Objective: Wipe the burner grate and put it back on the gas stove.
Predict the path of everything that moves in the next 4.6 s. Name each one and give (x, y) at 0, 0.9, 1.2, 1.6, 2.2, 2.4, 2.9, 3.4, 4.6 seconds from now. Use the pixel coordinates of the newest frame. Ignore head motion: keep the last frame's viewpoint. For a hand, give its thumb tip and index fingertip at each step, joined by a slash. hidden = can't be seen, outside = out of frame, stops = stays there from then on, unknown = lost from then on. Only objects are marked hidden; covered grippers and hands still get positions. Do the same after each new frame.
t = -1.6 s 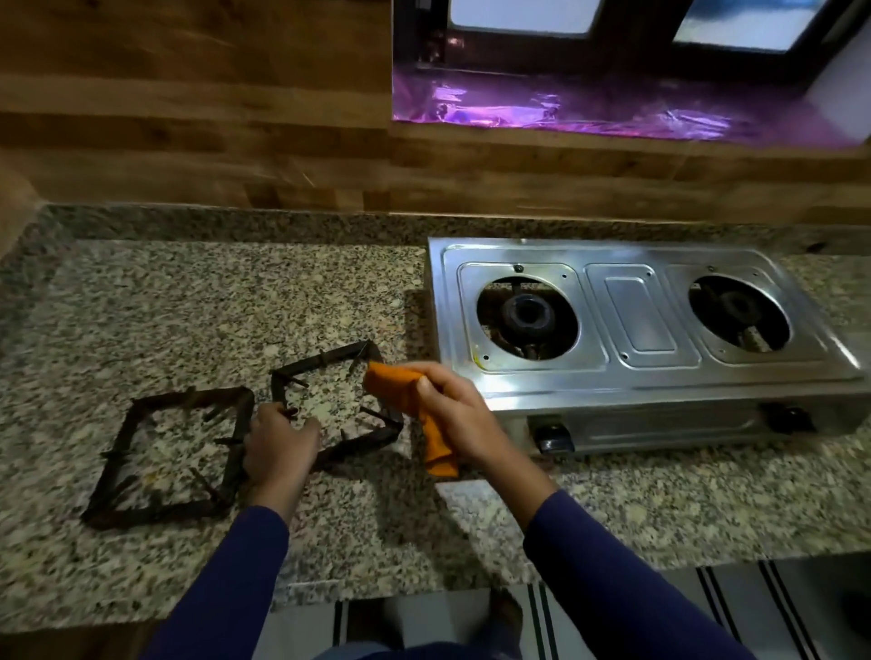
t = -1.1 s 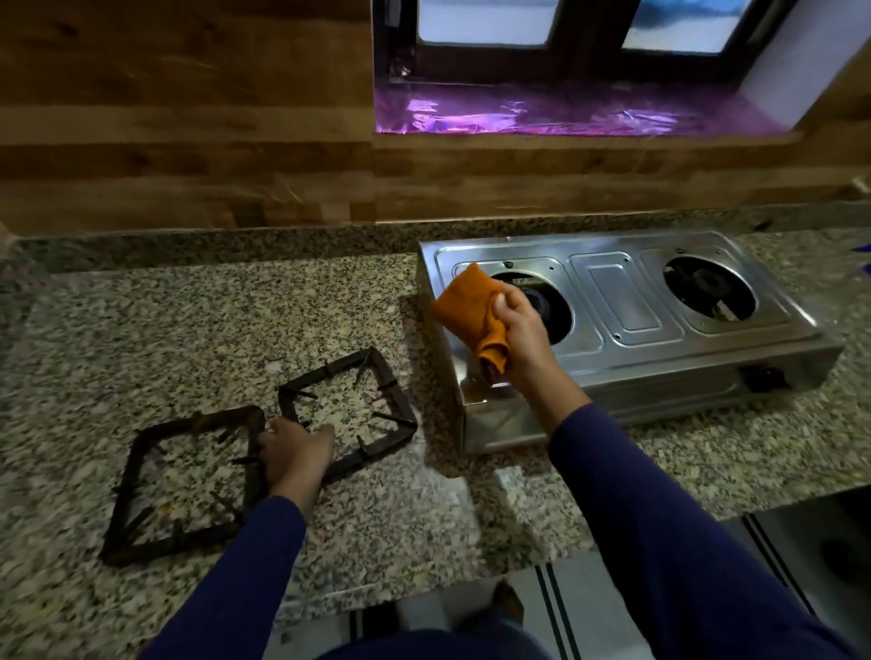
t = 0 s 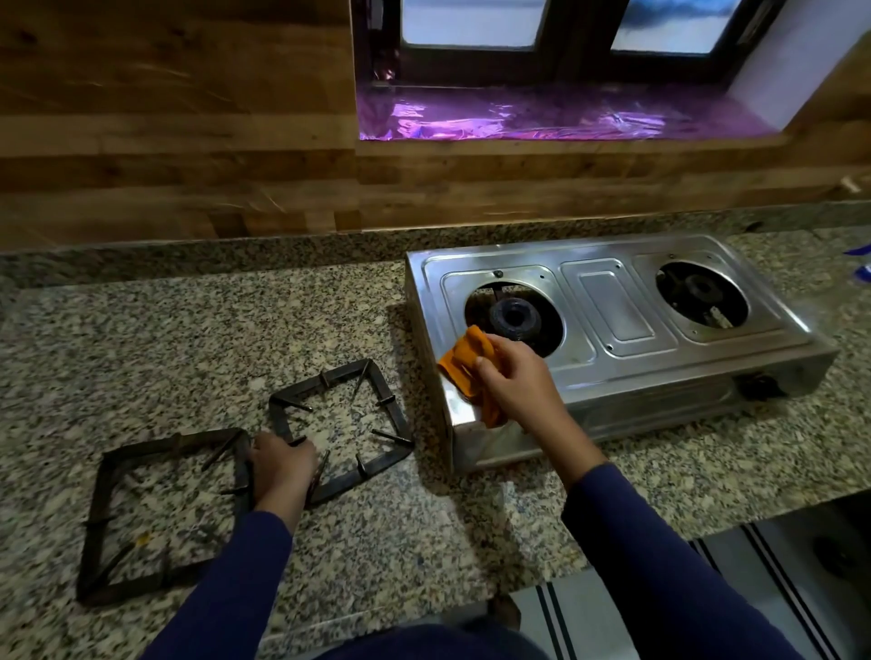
black square burner grate: (340, 430) (340, 431) (338, 428) (313, 417) (293, 422) (299, 408) (333, 334) (445, 329) (539, 322)
orange cloth rag: (470, 367) (470, 391) (441, 315) (417, 242) (371, 422) (389, 412) (373, 371) (479, 312) (521, 218)
left hand: (307, 446)/(277, 445) (321, 421)/(283, 424) (299, 416)/(282, 418) (269, 403)/(264, 402) (254, 415)/(246, 404) (251, 405)/(239, 392) (264, 350)/(256, 338) (370, 302)/(372, 291) (497, 278)/(495, 264)
right hand: (481, 360)/(477, 333) (466, 409)/(469, 371) (440, 326)/(452, 310) (417, 251)/(425, 243) (361, 426)/(362, 404) (378, 415)/(376, 398) (384, 390)/(379, 359) (511, 320)/(497, 301) (564, 181)/(560, 198)

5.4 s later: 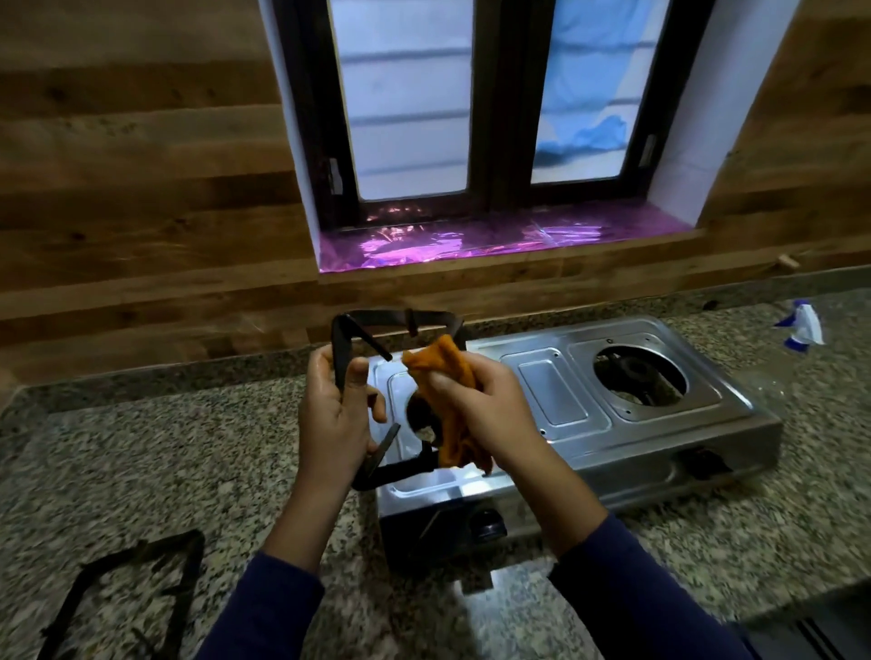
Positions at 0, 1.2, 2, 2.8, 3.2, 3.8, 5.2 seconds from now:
black square burner grate: (401, 397) (659, 421) (654, 371) (644, 376) stops
black square burner grate: (122, 608) hidden hidden hidden hidden hidden (132, 635)
orange cloth rag: (448, 392) (643, 570) (643, 570) (643, 570) (643, 570) (637, 572) (204, 599)
left hand: (362, 355)/(364, 352) (616, 381)/(618, 388) (615, 339)/(608, 340) (598, 345)/(593, 345) (599, 342)/(594, 343) (632, 414)/(630, 404) (63, 599)/(71, 654)
right hand: (433, 374)/(425, 367) (745, 462)/(747, 449) (720, 384)/(727, 376) (703, 378)/(703, 377) (703, 384)/(701, 380) (648, 571)/(651, 539) (193, 632)/(177, 615)

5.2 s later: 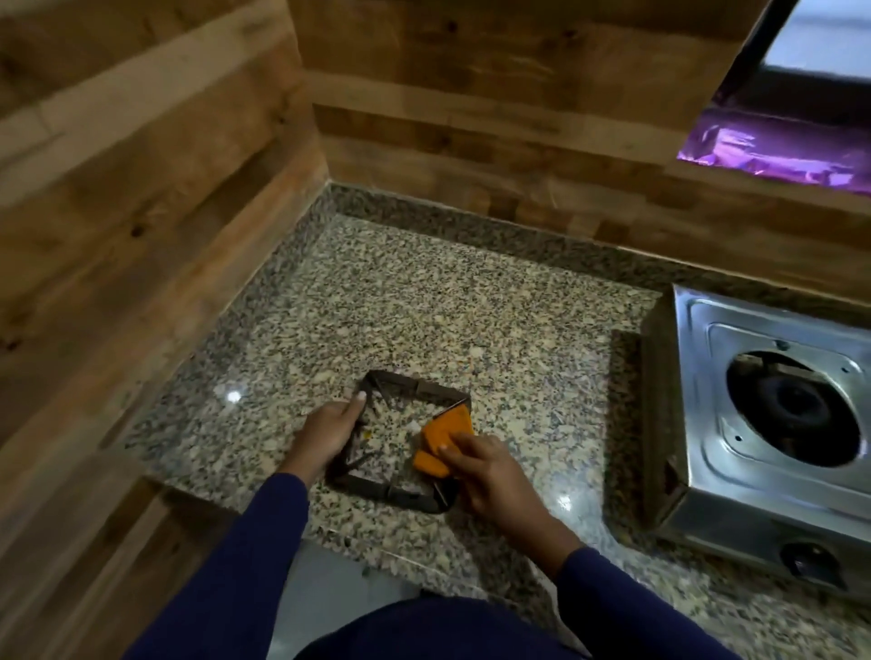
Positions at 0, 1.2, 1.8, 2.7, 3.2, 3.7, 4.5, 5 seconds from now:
black square burner grate: (399, 441) (682, 395) outside outside outside outside outside (864, 412)
orange cloth rag: (444, 440) (745, 326) outside outside outside outside outside outside
left hand: (363, 387)/(358, 430) (614, 345)/(617, 400) outside (865, 292)/outside outside outside outside (827, 337)/(798, 379)
right hand: (455, 473)/(440, 448) (751, 301)/(746, 273) outside outside outside outside outside outside

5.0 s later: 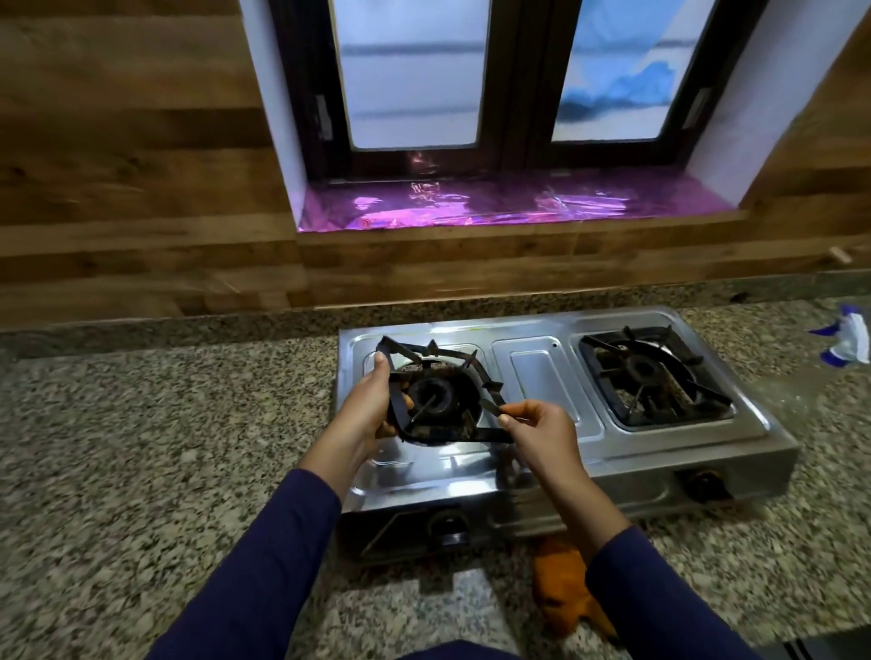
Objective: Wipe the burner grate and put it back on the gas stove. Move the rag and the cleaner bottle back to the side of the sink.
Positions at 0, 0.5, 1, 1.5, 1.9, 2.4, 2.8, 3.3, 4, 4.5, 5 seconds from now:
black square burner grate: (442, 392) (438, 387) (431, 398) (430, 402) (429, 404) (429, 402) (429, 402) (429, 402) hidden hidden hidden
orange cloth rag: (566, 588) (566, 588) (566, 588) (566, 588) (566, 588) (587, 586) (587, 594) (805, 613) outside outside outside
clear spray bottle with white and blue nozzle: (812, 377) (812, 377) (812, 377) (812, 377) (812, 377) (812, 377) (812, 377) (812, 377) (812, 377) (812, 377) outside
left hand: (381, 349)/(404, 382) (390, 349)/(397, 375) (391, 391)/(381, 394) (387, 395)/(378, 394) (393, 400)/(381, 388) (574, 572)/(583, 542) (584, 636)/(586, 581) (743, 536)/(724, 561) outside (839, 440)/(838, 438) outside
right hand: (502, 416)/(499, 413) (496, 398)/(491, 394) (484, 412)/(484, 416) (482, 426)/(478, 429) (483, 427)/(483, 424) (585, 579)/(581, 552) (606, 611)/(595, 577) (781, 591)/(751, 560) outside (867, 394)/(861, 384) outside

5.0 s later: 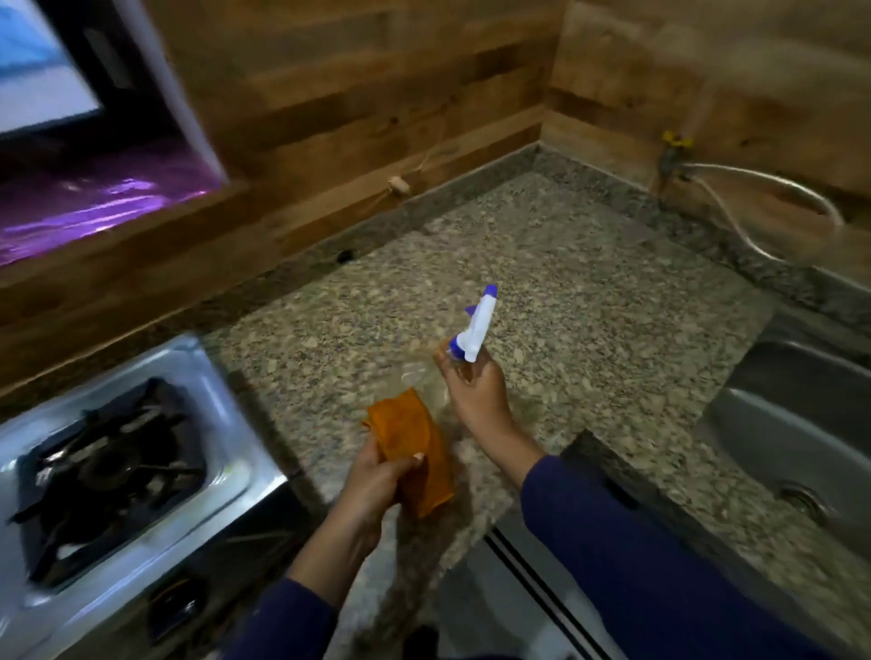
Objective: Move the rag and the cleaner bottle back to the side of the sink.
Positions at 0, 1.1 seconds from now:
orange cloth rag: (412, 450) (870, 592)
clear spray bottle with white and blue nozzle: (449, 365) outside
left hand: (423, 451)/(409, 418) (836, 592)/(810, 542)
right hand: (439, 354)/(447, 345) outside

